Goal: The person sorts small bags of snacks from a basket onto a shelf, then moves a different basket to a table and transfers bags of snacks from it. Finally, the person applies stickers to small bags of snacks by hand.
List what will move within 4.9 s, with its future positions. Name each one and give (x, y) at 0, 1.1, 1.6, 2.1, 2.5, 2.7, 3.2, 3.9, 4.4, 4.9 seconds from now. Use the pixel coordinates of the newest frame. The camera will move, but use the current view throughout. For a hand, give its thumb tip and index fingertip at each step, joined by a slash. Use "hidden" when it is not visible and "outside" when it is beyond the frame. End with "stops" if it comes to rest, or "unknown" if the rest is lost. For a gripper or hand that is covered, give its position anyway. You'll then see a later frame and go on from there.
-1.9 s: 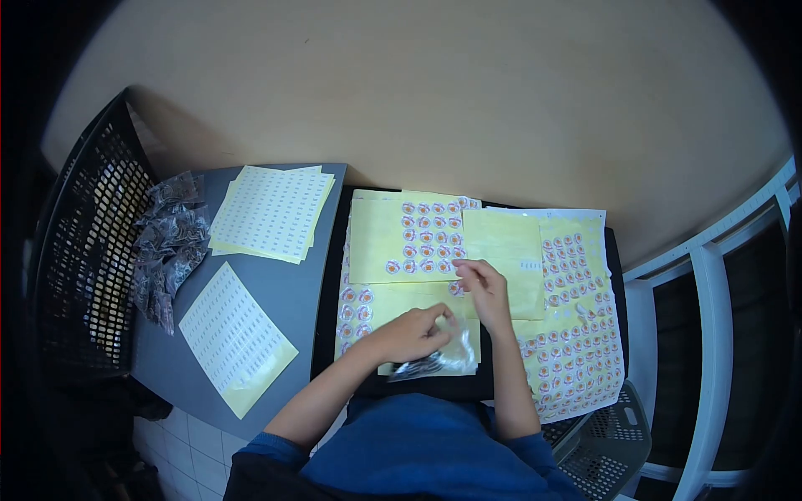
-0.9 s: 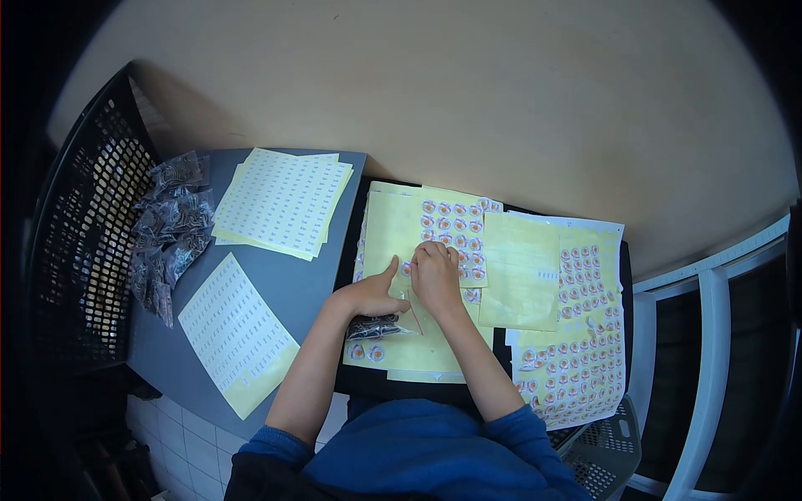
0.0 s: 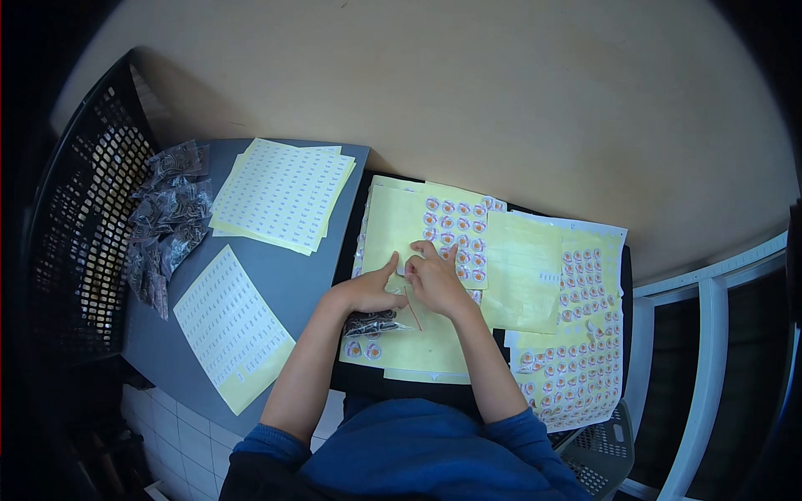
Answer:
clear zip bag of dark snacks: (380, 319) (442, 313) (462, 316) (460, 319) (460, 318) (464, 318) (466, 320) (462, 321) (462, 320) (453, 305)
round pink and orange sticker: (410, 268) (513, 285) (528, 299) (490, 332) (488, 330) (487, 332) (483, 332) (481, 335) (477, 329) (474, 315)
left hand: (404, 309)/(387, 256) (450, 304)/(442, 259) (467, 335)/(466, 309) (465, 339)/(470, 311) (465, 339)/(470, 311) (467, 335)/(472, 308) (467, 329)/(475, 312) (463, 338)/(470, 314) (454, 314)/(461, 313) (457, 321)/(454, 300)
right hand: (415, 276)/(413, 276) (472, 298)/(496, 275) (507, 302)/(524, 292) (487, 321)/(492, 320) (485, 322)/(491, 320) (481, 326)/(492, 319) (475, 321)/(485, 316) (480, 313)/(484, 304) (511, 302)/(519, 286) (543, 289)/(549, 274)

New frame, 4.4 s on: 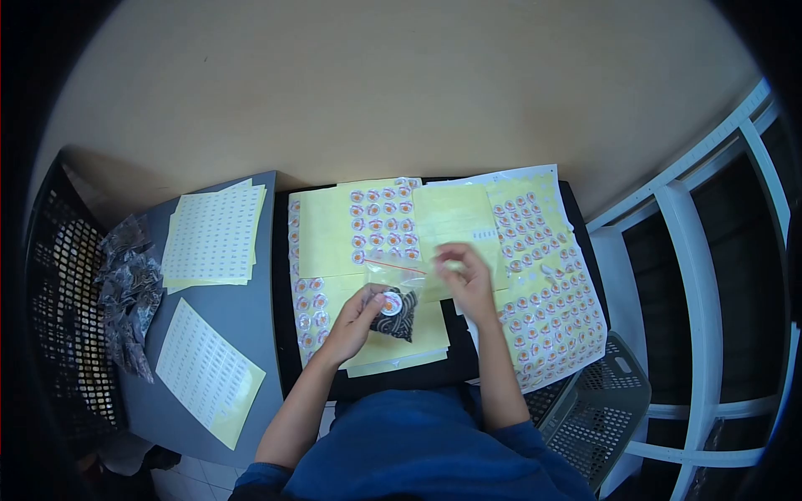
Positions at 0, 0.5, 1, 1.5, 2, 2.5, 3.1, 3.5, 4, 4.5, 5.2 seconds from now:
clear zip bag of dark snacks: (393, 301) (378, 289) (379, 289) (378, 290) (390, 315) (396, 331) (393, 332) (396, 333) (428, 318) hidden hidden
round pink and orange sticker: (390, 303) (378, 293) (379, 293) (378, 292) (389, 318) (397, 332) (394, 331) (397, 337) (423, 322) hidden hidden
small white printed label: (475, 235) (475, 235) (475, 235) (472, 237) (463, 242) (396, 298) (388, 300) hidden hidden hidden hidden
left hand: (381, 297)/(392, 294) (385, 303)/(380, 284) (384, 304)/(379, 285) (383, 300)/(377, 277) (397, 325)/(388, 287) (403, 344)/(402, 298) (401, 345)/(401, 296) (402, 351)/(406, 300) (399, 342)/(393, 289) (157, 277)/(143, 261) (159, 277)/(153, 269)
right hand: (438, 270)/(441, 251) (479, 248)/(480, 231) (477, 249)/(479, 235) (476, 250)/(478, 237) (474, 241)/(476, 237) (410, 292)/(413, 290) (404, 297)/(399, 288) (405, 294)/(404, 260) (448, 294)/(463, 262) (634, 384)/(643, 386) (593, 402)/(595, 404)

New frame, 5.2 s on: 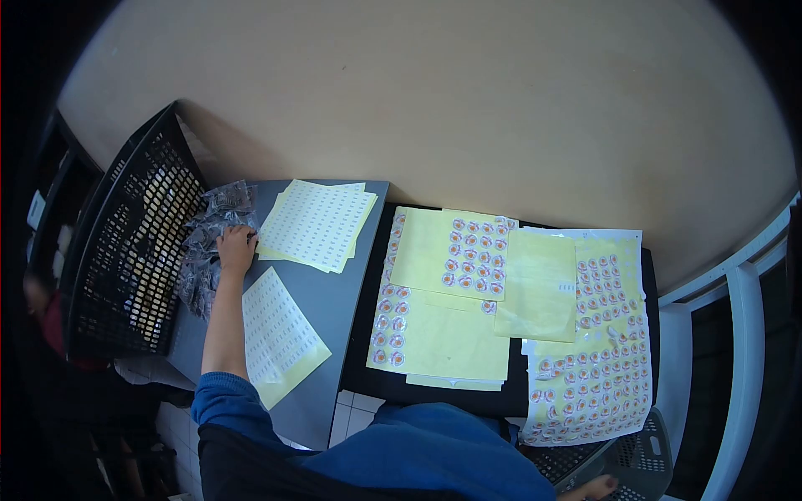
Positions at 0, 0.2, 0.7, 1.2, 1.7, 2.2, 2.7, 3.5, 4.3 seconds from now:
clear zip bag of dark snacks: (228, 233) (227, 231) (212, 222) (445, 272) (481, 315) (480, 326) (479, 325) (476, 326) (467, 317)
left hand: (254, 242)/(250, 234) (250, 240)/(250, 232) (203, 215)/(202, 215) (414, 250)/(421, 247) (469, 296)/(469, 289) (482, 311)/(482, 306) (480, 312)/(476, 285) (480, 315)/(468, 263) (471, 305)/(460, 266)
right hand: (615, 475)/(616, 477) (659, 456)/(664, 459) (658, 375)/(663, 374) (524, 294)/(538, 278) (512, 297)/(514, 290) (496, 310)/(498, 307) (495, 312)/(495, 307) (492, 309)/(494, 306) (488, 306)/(485, 300)

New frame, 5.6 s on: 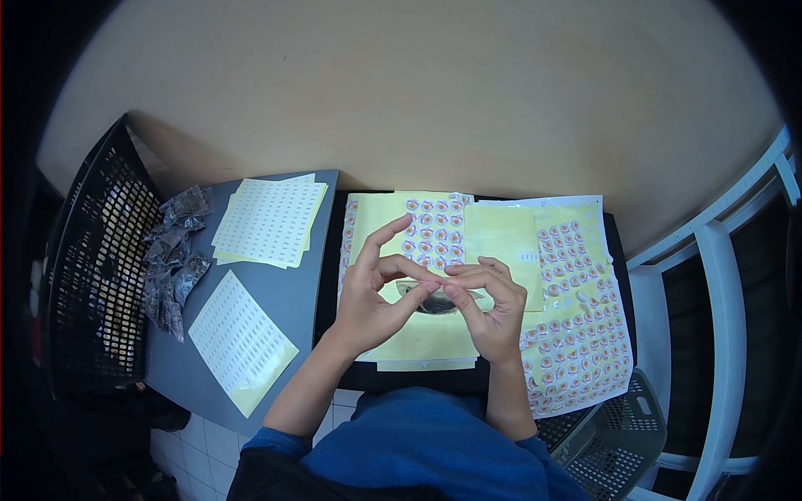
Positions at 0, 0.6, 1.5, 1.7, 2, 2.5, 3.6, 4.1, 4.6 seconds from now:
clear zip bag of dark snacks: (437, 298) (441, 322) (402, 298) (374, 303) (361, 295) (367, 296) (403, 283) (433, 267) (437, 281)
round pink and orange sticker: hidden (405, 260) (405, 260) (405, 260) (405, 260) (408, 260) (459, 216) (500, 229) (478, 263)
left hand: (432, 287)/(402, 214) (432, 314)/(431, 298) (380, 278)/(386, 290) (369, 252)/(372, 273) (383, 263)/(389, 244) (385, 274)/(400, 250) (423, 245)/(403, 208) (418, 273)/(424, 256) (423, 280)/(428, 263)
right hand: (449, 286)/(450, 284) (443, 308)/(449, 305) (426, 258)/(416, 260) (421, 251)/(417, 240) (411, 261)/(407, 248) (417, 262)/(414, 256) (419, 277)/(457, 230) (469, 266)/(503, 238) (489, 269)/(494, 256)

